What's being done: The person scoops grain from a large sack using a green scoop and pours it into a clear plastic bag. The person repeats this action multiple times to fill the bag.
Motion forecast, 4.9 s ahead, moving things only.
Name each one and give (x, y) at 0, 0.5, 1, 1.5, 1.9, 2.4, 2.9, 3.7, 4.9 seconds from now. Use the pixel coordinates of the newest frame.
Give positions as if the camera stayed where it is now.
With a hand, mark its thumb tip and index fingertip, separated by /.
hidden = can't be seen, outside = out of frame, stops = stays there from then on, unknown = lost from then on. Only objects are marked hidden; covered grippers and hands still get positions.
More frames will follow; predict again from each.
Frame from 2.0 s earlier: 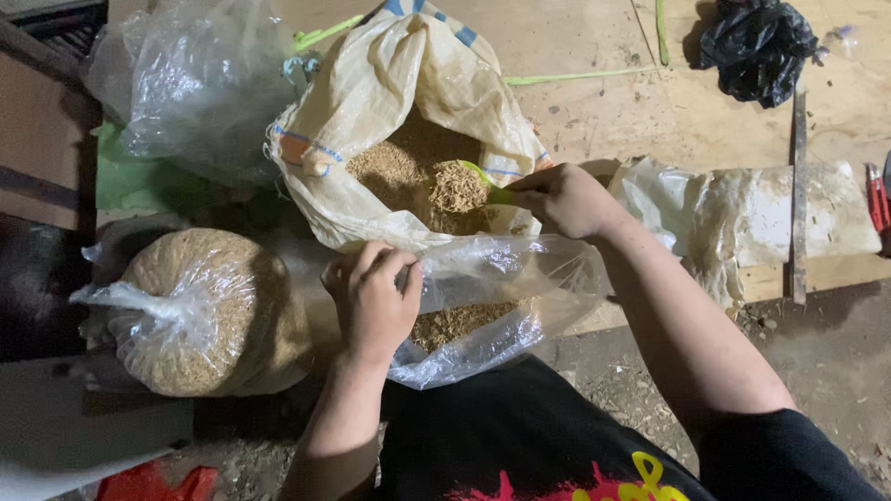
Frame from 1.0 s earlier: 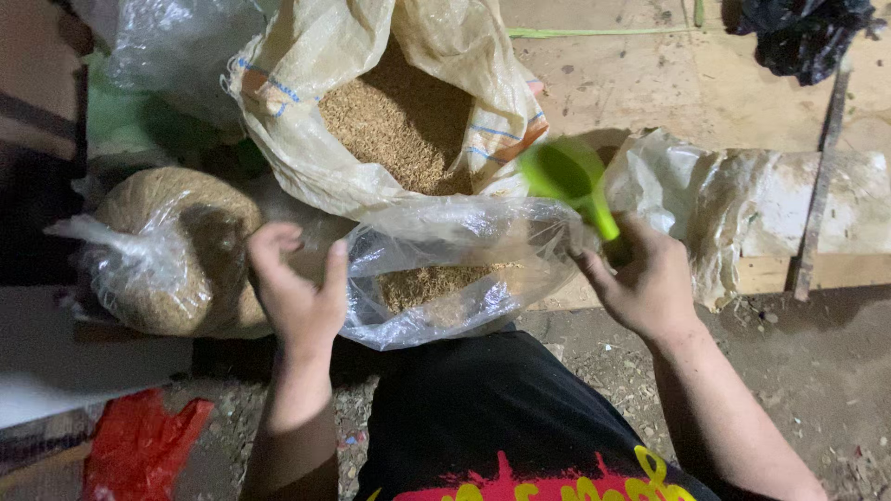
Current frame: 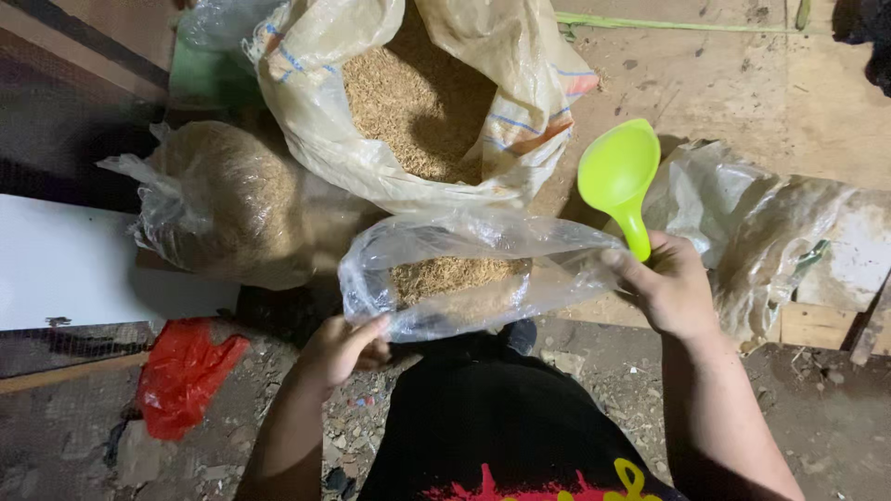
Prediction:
green plastic scoop: (622, 181) (640, 168) (486, 117) (473, 128) (466, 170) (450, 168) (455, 122) (460, 233) (463, 101)
open clear plastic bag: (471, 276) (475, 269) (468, 286) (468, 286) (468, 286) (468, 286) (466, 279) (452, 263) (423, 279)
left hand: (384, 316)/(387, 336) (359, 327)/(384, 314) (331, 264)/(344, 283) (356, 251)/(364, 257) (359, 231)/(372, 207) (362, 229)/(367, 185) (374, 273)/(372, 251) (362, 215)/(362, 233) (320, 213)/(335, 198)
right hand: (608, 258)/(607, 260) (630, 248)/(631, 245) (540, 158)/(539, 146) (479, 152)/(502, 146) (479, 215)/(484, 187) (472, 197)/(466, 179) (509, 146)/(502, 141) (536, 274)/(515, 236) (510, 118)/(506, 104)

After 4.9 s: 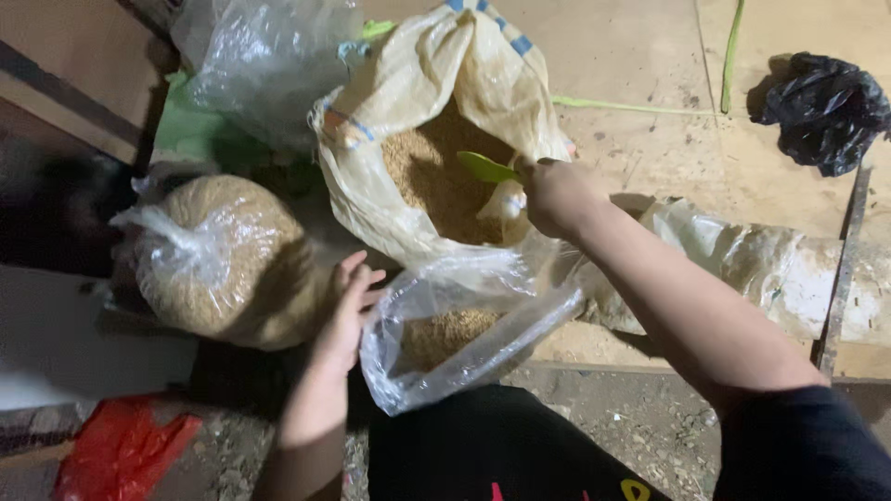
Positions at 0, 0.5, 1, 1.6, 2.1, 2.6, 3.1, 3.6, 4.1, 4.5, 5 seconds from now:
green plastic scoop: (490, 168) (467, 148) (452, 201) (478, 182) (493, 163) (487, 257) (496, 214) (480, 169) (479, 154) (457, 211) (461, 198)
open clear plastic bag: (462, 327) (462, 327) (462, 327) (462, 327) (483, 317) (486, 317) (481, 303) (475, 319) stops
large woven grain sack: (443, 143) (442, 136) (448, 140) (440, 137) (440, 137) (440, 137) (440, 137) (440, 137) (453, 126) (449, 140) (446, 145)
left hand: (361, 269)/(364, 256) (398, 246)/(402, 228) (391, 242)/(409, 228) (354, 278)/(357, 244) (414, 271)/(417, 275) (406, 240)/(409, 244) (384, 240)/(401, 246) (402, 243)/(376, 237) (412, 238)/(426, 229) (409, 231)/(428, 234) (389, 234)/(381, 229)
right hand: (534, 181)/(525, 170) (486, 162)/(489, 159) (462, 214)/(459, 210) (530, 207)/(499, 194) (540, 172)/(515, 173) (546, 261)/(521, 258) (565, 243)/(556, 217) (519, 166)/(535, 186) (493, 166)/(505, 174) (472, 230)/(469, 220) (508, 222)/(485, 217)

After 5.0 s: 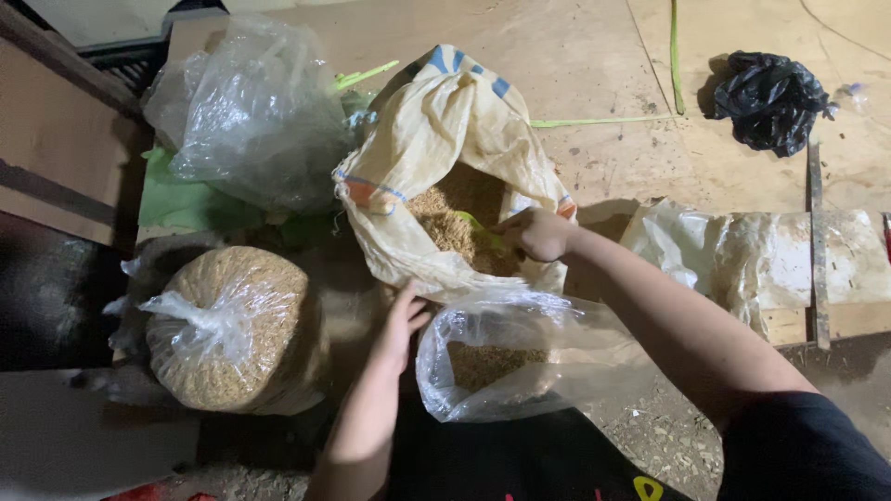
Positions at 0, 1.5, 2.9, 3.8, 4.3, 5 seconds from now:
green plastic scoop: (468, 231) (619, 293) (653, 257) (491, 213) (481, 233) (470, 249)
left hand: (412, 279)/(396, 273) (435, 335)/(418, 319) (433, 381)/(417, 360) (410, 323)/(403, 305) (426, 289)/(427, 269) (431, 283)/(432, 265)
right hand: (516, 247)/(494, 246) (664, 331)/(656, 300) (653, 310)/(652, 321) (527, 216)/(524, 214) (511, 256)/(514, 255) (482, 267)/(476, 257)

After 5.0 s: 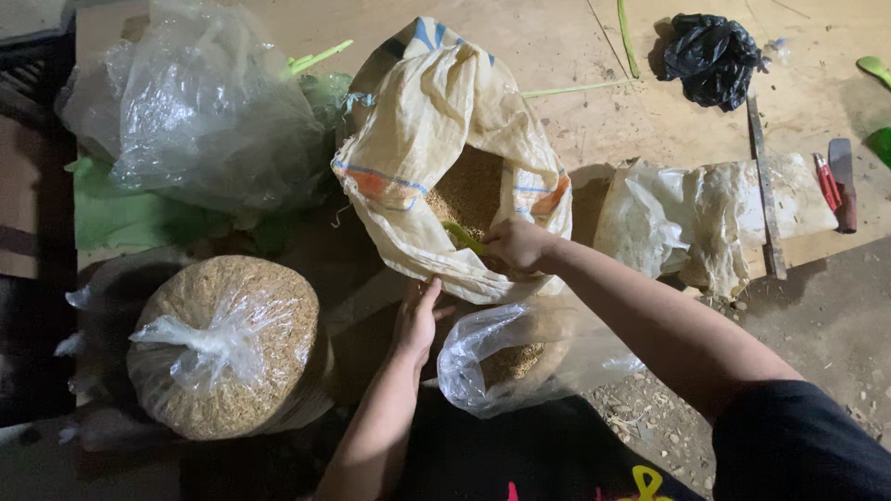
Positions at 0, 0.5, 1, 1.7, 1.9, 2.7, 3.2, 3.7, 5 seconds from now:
green plastic scoop: (466, 238) (481, 208) (512, 188) (569, 266) (583, 218) (435, 208) (473, 235) (483, 183) (630, 227)
open clear plastic bag: (523, 355) (523, 355) (527, 332) (525, 312) (531, 324) (509, 331) (509, 331) (519, 329) (548, 307)
large woven grain sack: (454, 170) (447, 164) stops
left hand: (436, 278)/(430, 260) (445, 305)/(418, 287) (486, 290)/(480, 291) (481, 252)/(472, 260) (461, 277)/(454, 282) (411, 260)/(404, 243) (412, 260)/(398, 246) (465, 308)/(437, 278) (480, 306)/(447, 299)
right hand: (482, 254)/(473, 245) (531, 231)/(508, 220) (577, 216)/(545, 205) (629, 274)/(601, 256) (642, 250)/(625, 225) (463, 215)/(460, 213) (476, 241)/(470, 236) (518, 198)/(495, 185) (648, 274)/(650, 233)

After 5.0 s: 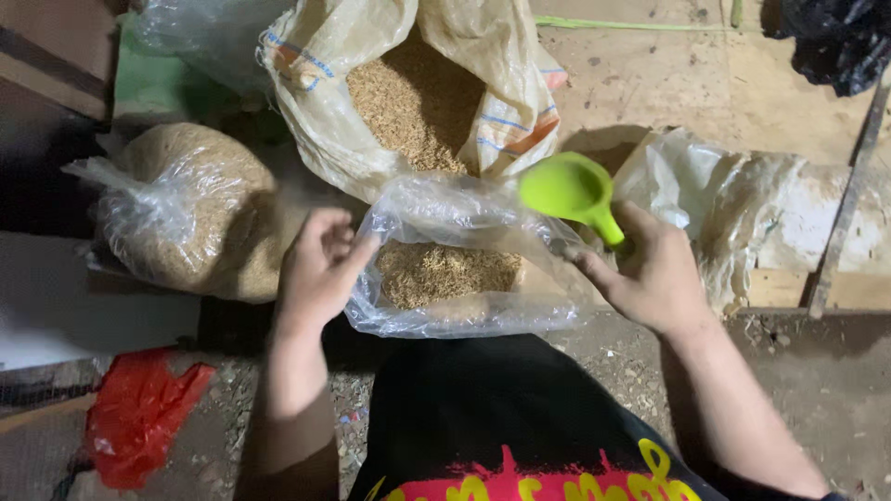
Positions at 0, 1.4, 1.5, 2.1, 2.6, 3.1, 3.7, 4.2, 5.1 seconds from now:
green plastic scoop: (574, 195) (423, 128) (416, 125) (429, 133) (458, 88) (466, 183) (596, 231) (667, 216) (646, 153)
open clear plastic bag: (464, 260) (445, 272) (445, 272) (445, 272) (449, 276) (453, 239) (459, 245) (471, 254) (480, 271)
left hand: (381, 237)/(361, 223) (363, 168)/(376, 161) (363, 172)/(379, 164) (332, 181)/(330, 168) (414, 211)/(408, 199) (406, 118)/(401, 123) (361, 273)/(347, 270) (361, 301)/(370, 298) (341, 275)/(343, 256)
right hand: (572, 254)/(599, 209) (448, 130)/(440, 120) (442, 141)/(435, 141) (461, 150)/(450, 132) (514, 115)/(487, 106) (518, 196)/(493, 183) (589, 284)/(600, 257) (634, 282)/(624, 279) (658, 234)/(649, 216)

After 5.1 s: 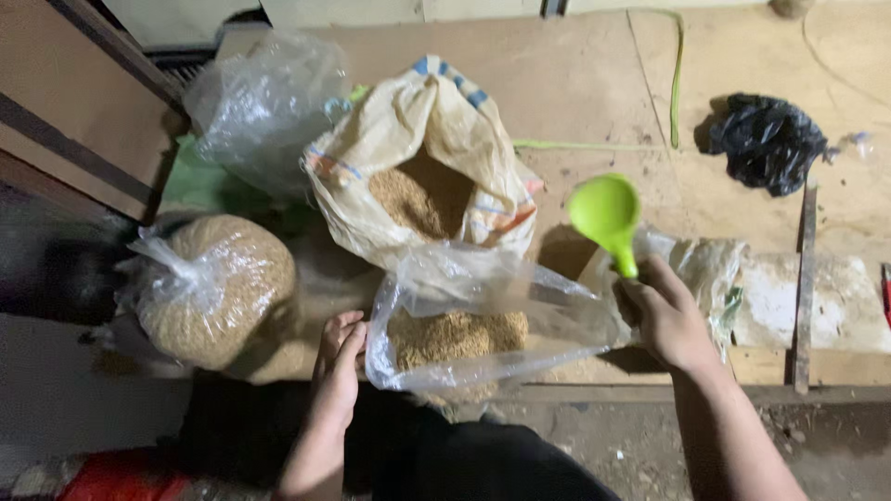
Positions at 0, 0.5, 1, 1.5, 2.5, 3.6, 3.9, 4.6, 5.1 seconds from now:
green plastic scoop: (608, 220) (447, 181) (441, 202) (436, 219) (456, 182) (545, 210) (564, 165) (488, 197) (416, 187)
large woven grain sack: (420, 171) (420, 171) (428, 179) (442, 187) (436, 185) (429, 172) stops
left hand: (356, 330)/(358, 316) (345, 301)/(351, 291) (369, 241)/(381, 238) (372, 238)/(391, 239) (408, 187)/(402, 161) (396, 218)/(385, 199) (368, 276)/(352, 269) (367, 291)/(356, 284) (402, 245)/(371, 231)
right hand: (629, 283)/(619, 270) (494, 200)/(476, 185) (467, 185)/(474, 184) (442, 227)/(454, 230) (495, 196)/(473, 182) (613, 248)/(600, 221) (566, 212)/(576, 215) (526, 211)/(530, 217) (436, 202)/(440, 205)

